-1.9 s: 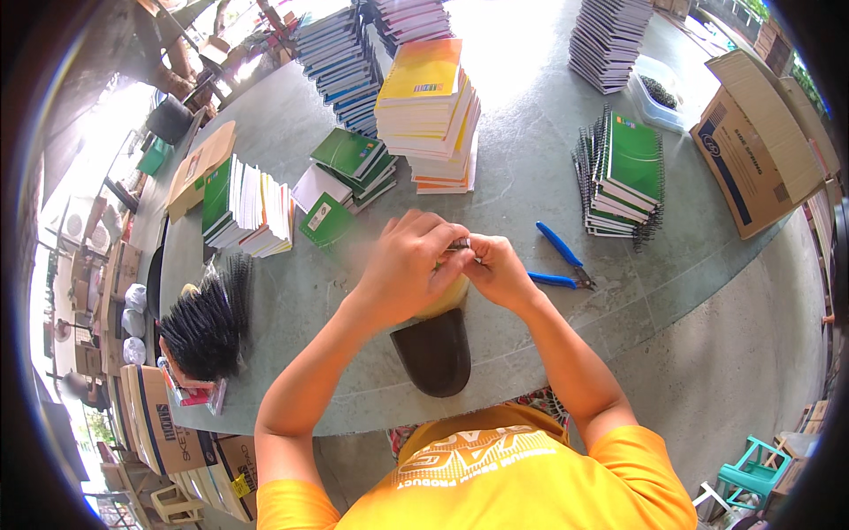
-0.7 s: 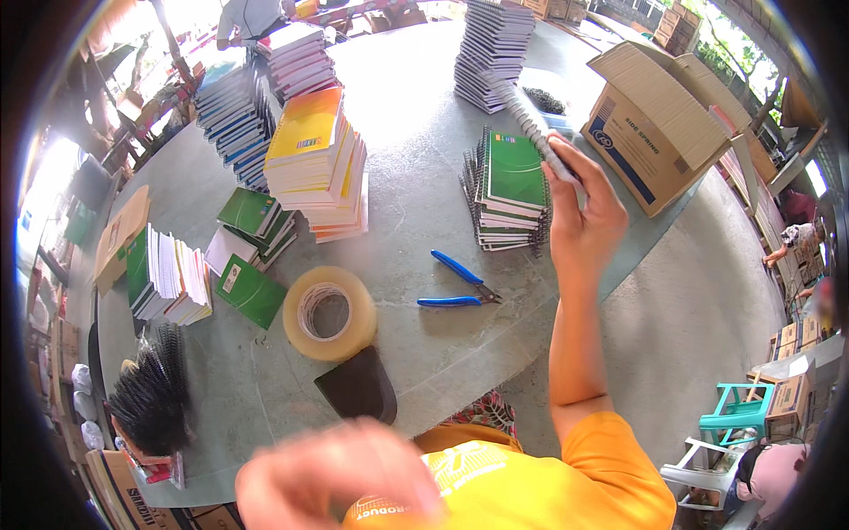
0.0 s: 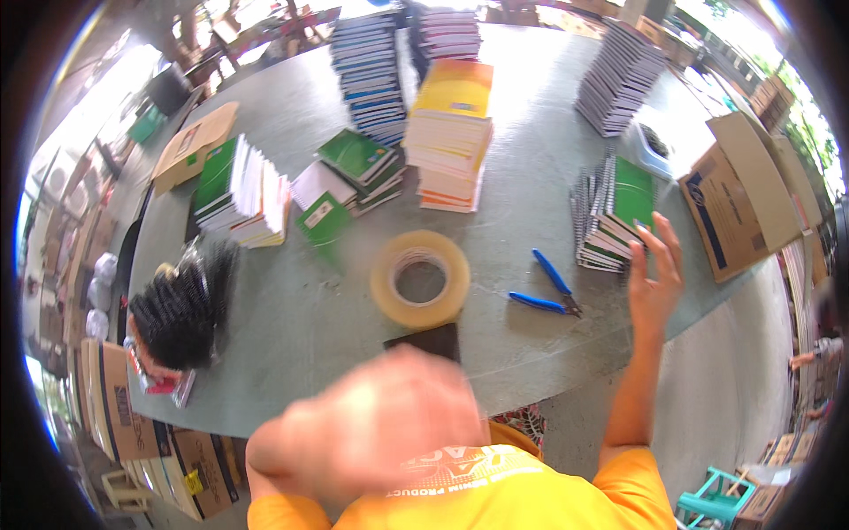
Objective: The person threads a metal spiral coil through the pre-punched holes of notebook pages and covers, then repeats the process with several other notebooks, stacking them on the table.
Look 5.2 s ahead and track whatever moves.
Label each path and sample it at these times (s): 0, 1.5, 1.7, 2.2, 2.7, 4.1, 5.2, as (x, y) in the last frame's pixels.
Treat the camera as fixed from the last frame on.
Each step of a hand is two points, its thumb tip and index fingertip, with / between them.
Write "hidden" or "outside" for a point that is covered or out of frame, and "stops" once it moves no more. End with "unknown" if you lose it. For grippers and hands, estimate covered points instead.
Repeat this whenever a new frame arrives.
green notebook: (325, 223) (389, 261) (409, 327) (415, 264) (398, 277) (390, 272) (407, 267)
black spiral coil: hidden hidden hidden hidden hidden (208, 277) (179, 275)
left hand: (434, 460)/(456, 450) (332, 277)/(350, 258) (343, 331)/(382, 311) (402, 280)/(389, 260) (406, 289)/(395, 270) (233, 300)/(218, 300) (188, 279)/(180, 264)
right hand: (635, 244)/(640, 231) (526, 265)/(475, 299) (457, 300)/(437, 296) (432, 274)/(436, 239) (412, 268)/(417, 228) (397, 272)/(404, 261) (374, 278)/(370, 258)

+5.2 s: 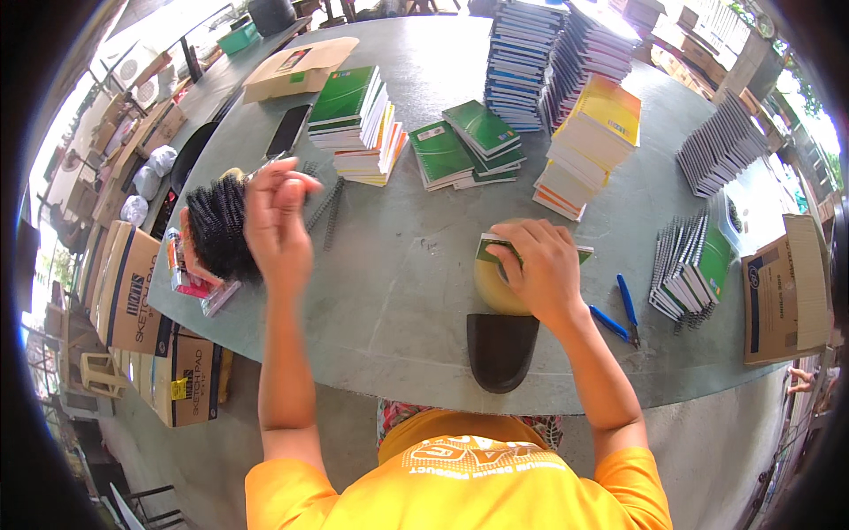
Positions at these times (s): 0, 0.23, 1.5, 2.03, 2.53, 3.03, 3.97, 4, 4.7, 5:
green notebook: (533, 250) (532, 250) (522, 256) (527, 253) (515, 251) (536, 244) (559, 259) (563, 261) (551, 268) (548, 266)
black spiral coil: (300, 175) (439, 249) (448, 242) (456, 216) (470, 228) (515, 229) (554, 255) (562, 258) (521, 258) (516, 251)
dark rounded rubber pad: (501, 351) (501, 351) (499, 355) (487, 294) (526, 301) (537, 286) (511, 358) stops
left hand: (309, 183)/(304, 165) (460, 251)/(464, 234) (484, 344)/(483, 309) (464, 266)/(481, 237) (501, 268)/(516, 249) (519, 264)/(536, 241) (567, 270)/(573, 245) (572, 272)/(578, 248) (566, 279)/(580, 266) (561, 271)/(571, 258)
right hand: (495, 250)/(499, 231) (493, 246)/(496, 233) (542, 260)/(547, 231) (542, 266)/(536, 247) (535, 270)/(526, 249) (542, 269)/(535, 244) (551, 271)/(550, 256) stops

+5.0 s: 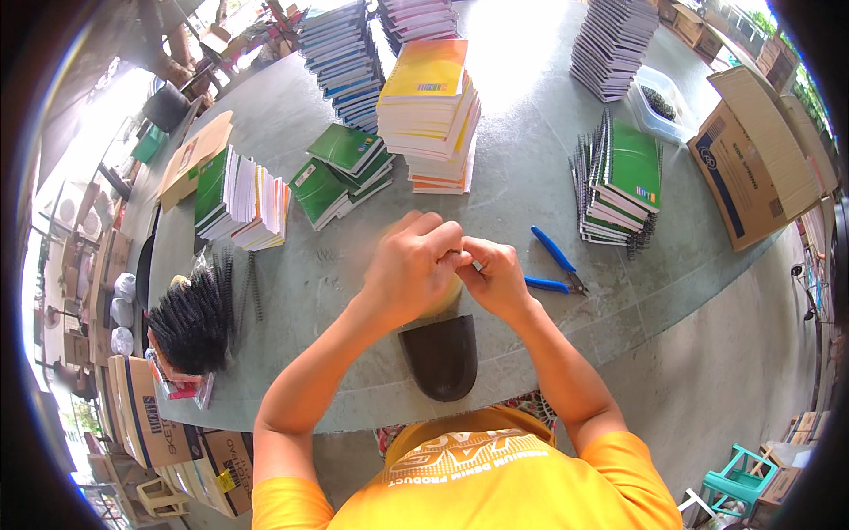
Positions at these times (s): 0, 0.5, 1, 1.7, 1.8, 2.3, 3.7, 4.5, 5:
green notebook: (435, 258) (489, 189) (629, 159) stops
green notebook: (317, 189) (317, 189) (317, 189) (320, 194) (311, 196) (415, 253) (394, 262) (409, 265) (402, 264)
black spiral coil: (398, 257) (520, 189) hidden hidden hidden hidden hidden hidden hidden
black spiral coil: (255, 288) (255, 288) (255, 288) (255, 288) (255, 288) (255, 288) (218, 302) (348, 271) (346, 272)
left hand: (450, 257)/(454, 241) (486, 289)/(493, 257) (408, 285)/(410, 261) (343, 221)/(330, 207) (332, 230)/(331, 218) (361, 280)/(356, 234) (195, 299)/(196, 283) (353, 272)/(353, 280) (335, 278)/(331, 274)
right hand: (449, 265)/(442, 247) (486, 222)/(489, 202) (650, 186)/(661, 167) (598, 217)/(588, 199) (537, 238)/(527, 222) (439, 254)/(435, 241) (392, 263)/(389, 249) (371, 270)/(373, 257) (369, 269)/(369, 255)

